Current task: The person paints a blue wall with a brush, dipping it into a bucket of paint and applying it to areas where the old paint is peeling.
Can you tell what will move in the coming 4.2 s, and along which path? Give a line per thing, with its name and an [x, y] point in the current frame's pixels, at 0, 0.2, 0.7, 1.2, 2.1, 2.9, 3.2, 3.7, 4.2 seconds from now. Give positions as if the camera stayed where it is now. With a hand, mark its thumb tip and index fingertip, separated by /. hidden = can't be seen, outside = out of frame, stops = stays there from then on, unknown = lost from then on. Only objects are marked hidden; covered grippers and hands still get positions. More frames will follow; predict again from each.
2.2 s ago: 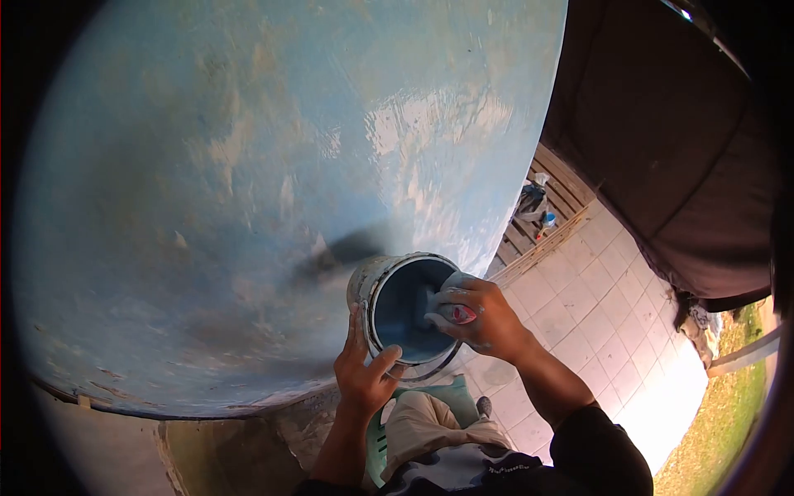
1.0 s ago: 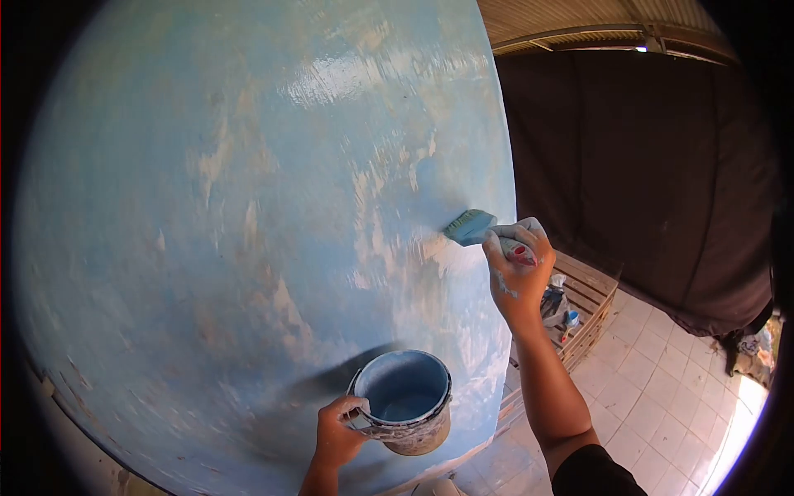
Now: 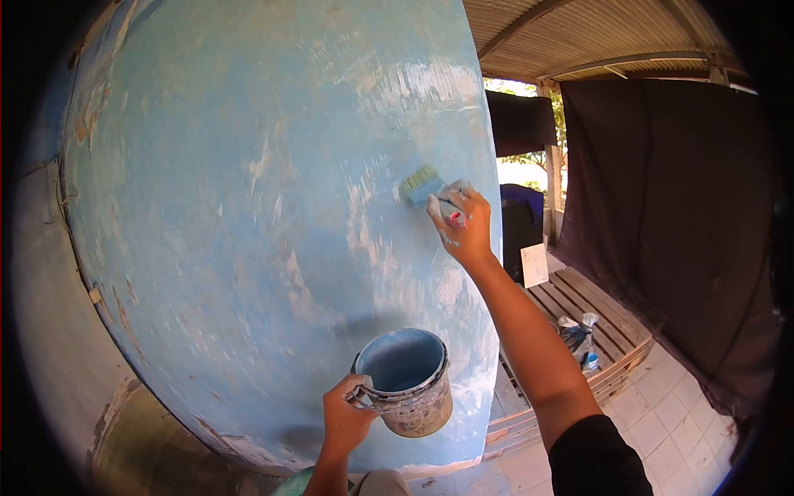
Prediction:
paint-stained bucket of blue paint: [403, 379] [403, 378] [411, 370] [405, 385] [412, 400] [398, 376] [385, 366] [378, 374] [377, 378]
paintbrush with red-tipped handle: [435, 198] [442, 218] [484, 275] [457, 292] [423, 411] [415, 379] [399, 264] [389, 311] [394, 273]
left hand: [386, 404]/[371, 386] [384, 405]/[371, 384] [398, 402]/[382, 384] [391, 416]/[380, 395] [403, 436]/[399, 432] [387, 413]/[379, 402] [371, 395]/[360, 373] [362, 401]/[355, 380] [362, 406]/[355, 385]
right hand: [432, 202]/[438, 194] [433, 221]/[440, 211] [479, 286]/[485, 279] [458, 303]/[458, 296] [434, 422]/[422, 414] [427, 395]/[417, 381] [400, 272]/[397, 260] [400, 318]/[387, 307] [407, 295]/[391, 279]

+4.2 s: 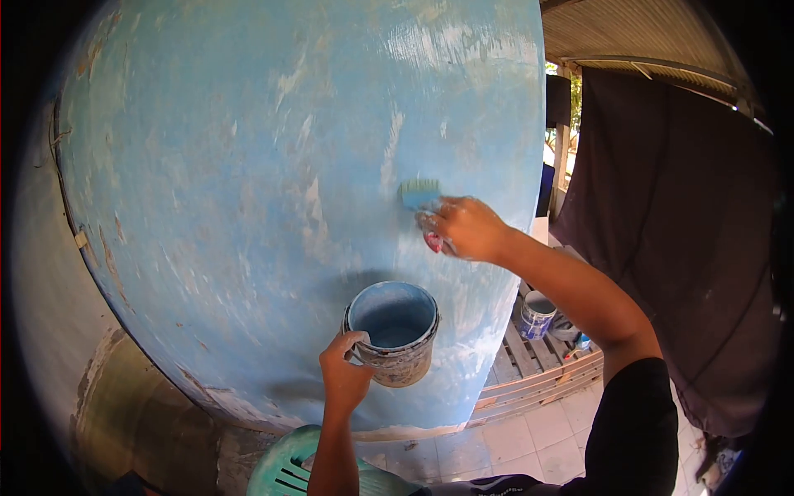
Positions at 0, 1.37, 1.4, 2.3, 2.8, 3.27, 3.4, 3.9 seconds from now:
paint-stained bucket of blue paint: [392, 330] [363, 351] [364, 351] [381, 350] [377, 351] [385, 349] [384, 352] [396, 348]
paintbrush with red-tipped handle: [426, 211] [412, 303] [413, 302] [455, 208] [447, 292] [450, 281] [444, 318] [453, 263]
left hand: [373, 362]/[367, 337] [349, 381]/[338, 359] [349, 382]/[338, 359] [366, 379]/[355, 358] [360, 383]/[352, 359] [366, 380]/[357, 358] [367, 383]/[357, 364] [388, 382]/[371, 369]
right hand: [437, 237]/[422, 217] [424, 318]/[410, 308] [425, 323]/[412, 313] [463, 234]/[448, 212] [458, 310]/[440, 297] [451, 310]/[445, 295] [445, 336]/[440, 324] [447, 289]/[449, 274]

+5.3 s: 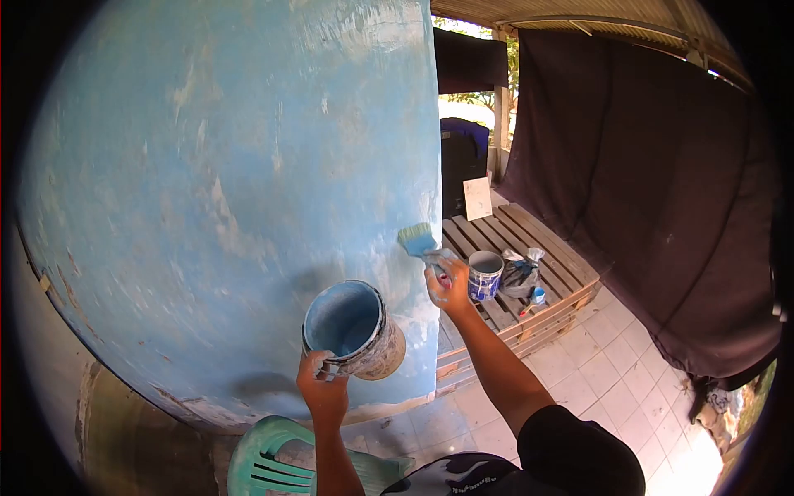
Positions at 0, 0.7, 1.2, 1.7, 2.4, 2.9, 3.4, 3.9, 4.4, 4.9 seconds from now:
paint-stained bucket of blue paint: [352, 329] [397, 313] [399, 316] [394, 319] [397, 322] [395, 321] [388, 318] [383, 323] [371, 331] [353, 332]
paintbrush with red-tipped handle: [427, 253] [450, 272] [449, 246] [456, 237] [452, 264] [452, 238] [449, 242] [446, 291] [435, 279] [413, 258]
left hand: [345, 371]/[332, 356] [395, 350]/[378, 336] [397, 353]/[384, 337] [394, 356]/[380, 341] [392, 358]/[382, 341] [385, 357]/[379, 338] [379, 354]/[372, 336] [373, 358]/[367, 339] [361, 368]/[355, 349] [344, 370]/[337, 352]
right hand: [429, 269]/[427, 261] [449, 276]/[451, 270] [449, 263]/[451, 255] [455, 256]/[457, 246] [453, 281]/[455, 273] [451, 258]/[454, 248] [453, 250]/[447, 238] [448, 292]/[447, 289] [439, 287]/[437, 282] [418, 271]/[415, 267]

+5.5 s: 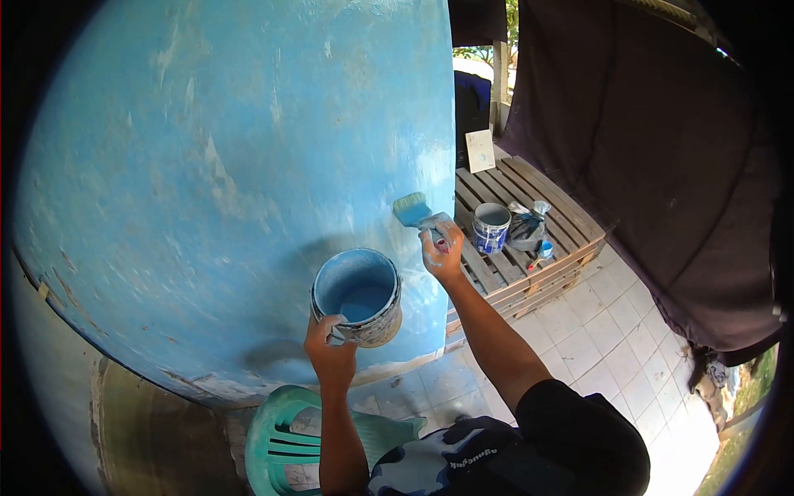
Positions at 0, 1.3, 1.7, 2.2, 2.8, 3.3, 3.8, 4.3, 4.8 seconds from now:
paint-stained bucket of blue paint: [357, 295] [388, 277] [380, 282] [367, 313] [353, 323] [353, 320] [363, 310] [367, 300] [376, 298]
paintbrush with red-tipped handle: [422, 221] [386, 272] [407, 265] [440, 280] [427, 278] [409, 244] [438, 260] [453, 267] [445, 241]
left hand: [351, 337]/[342, 319] [380, 332]/[379, 325] [371, 335]/[370, 326] [367, 351]/[353, 341] [354, 356]/[342, 348] [354, 353]/[341, 345] [361, 345]/[349, 335] [362, 340]/[352, 327] [367, 340]/[359, 325]
right hand: [425, 232]/[424, 229] [388, 281]/[379, 267] [415, 274]/[412, 262] [469, 276]/[465, 277] [435, 285]/[430, 279] [420, 259]/[413, 249] [445, 263]/[438, 259] [455, 272]/[450, 268] [454, 253]/[447, 246]

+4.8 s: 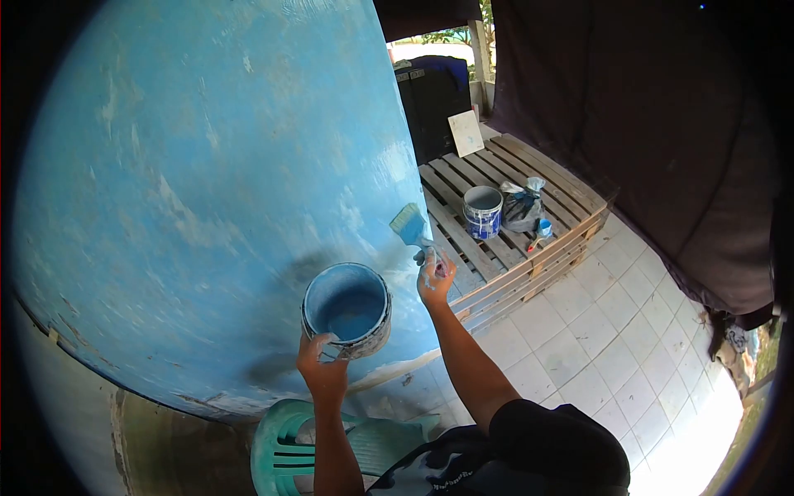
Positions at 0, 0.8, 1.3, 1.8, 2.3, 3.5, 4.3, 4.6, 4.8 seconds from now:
paint-stained bucket of blue paint: [347, 309] [358, 307] [348, 304] [328, 305] [318, 326] [303, 379] [295, 384] [307, 384] [306, 375]
paintbrush with red-tipped handle: [419, 238] [440, 251] [392, 218] [344, 310] [325, 334] [324, 275] [322, 270] [325, 279] [305, 240]
left hand: [344, 353]/[332, 339] [352, 347]/[343, 333] [346, 345]/[334, 333] [330, 356]/[326, 358] [325, 375]/[322, 376] [312, 406]/[297, 400] [308, 410]/[291, 404] [316, 410]/[301, 404] [317, 401]/[301, 395]
right hand: [430, 250]/[422, 243] [448, 256]/[441, 253] [408, 226]/[398, 218] [371, 323]/[351, 310] [349, 349]/[328, 336] [333, 300]/[324, 280] [342, 295]/[326, 283] [340, 302]/[326, 290] [326, 268]/[305, 254]

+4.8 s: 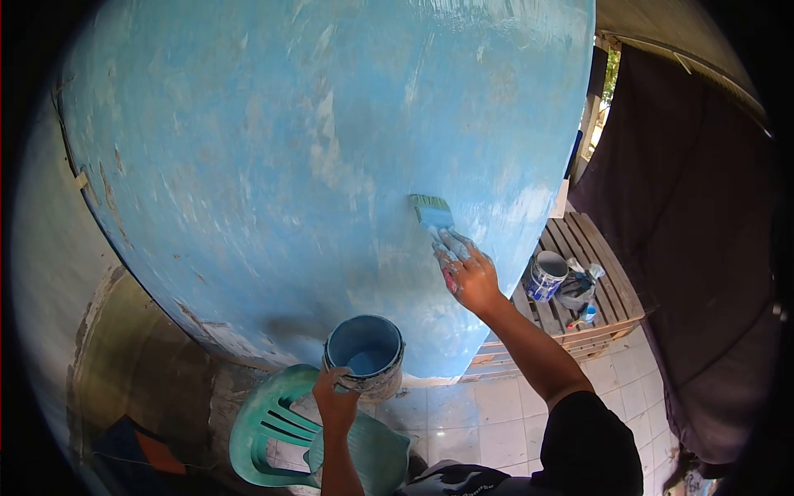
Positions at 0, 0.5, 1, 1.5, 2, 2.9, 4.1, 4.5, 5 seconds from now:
paint-stained bucket of blue paint: [365, 355] [370, 335] [379, 319] [358, 315] [304, 306] [255, 281] [213, 332] [195, 300] [197, 279]
paintbrush with red-tipped handle: [439, 233] [440, 245] [449, 246] [424, 287] [382, 253] [319, 173] [236, 359] [191, 320] [185, 297]
left hand: [362, 384]/[350, 371] [366, 369]/[355, 358] [369, 359]/[362, 340] [341, 354]/[339, 334] [290, 338]/[283, 323] [245, 314]/[234, 301] [209, 379]/[196, 377] [190, 337]/[177, 330] [192, 309]/[179, 292]
right hand: [444, 267]/[435, 246] [443, 280]/[433, 261] [455, 286]/[443, 269] [428, 309]/[422, 299] [384, 284]/[375, 271] [332, 206]/[315, 188] [257, 384]/[237, 372] [203, 350]/[187, 332] [191, 323]/[182, 306]

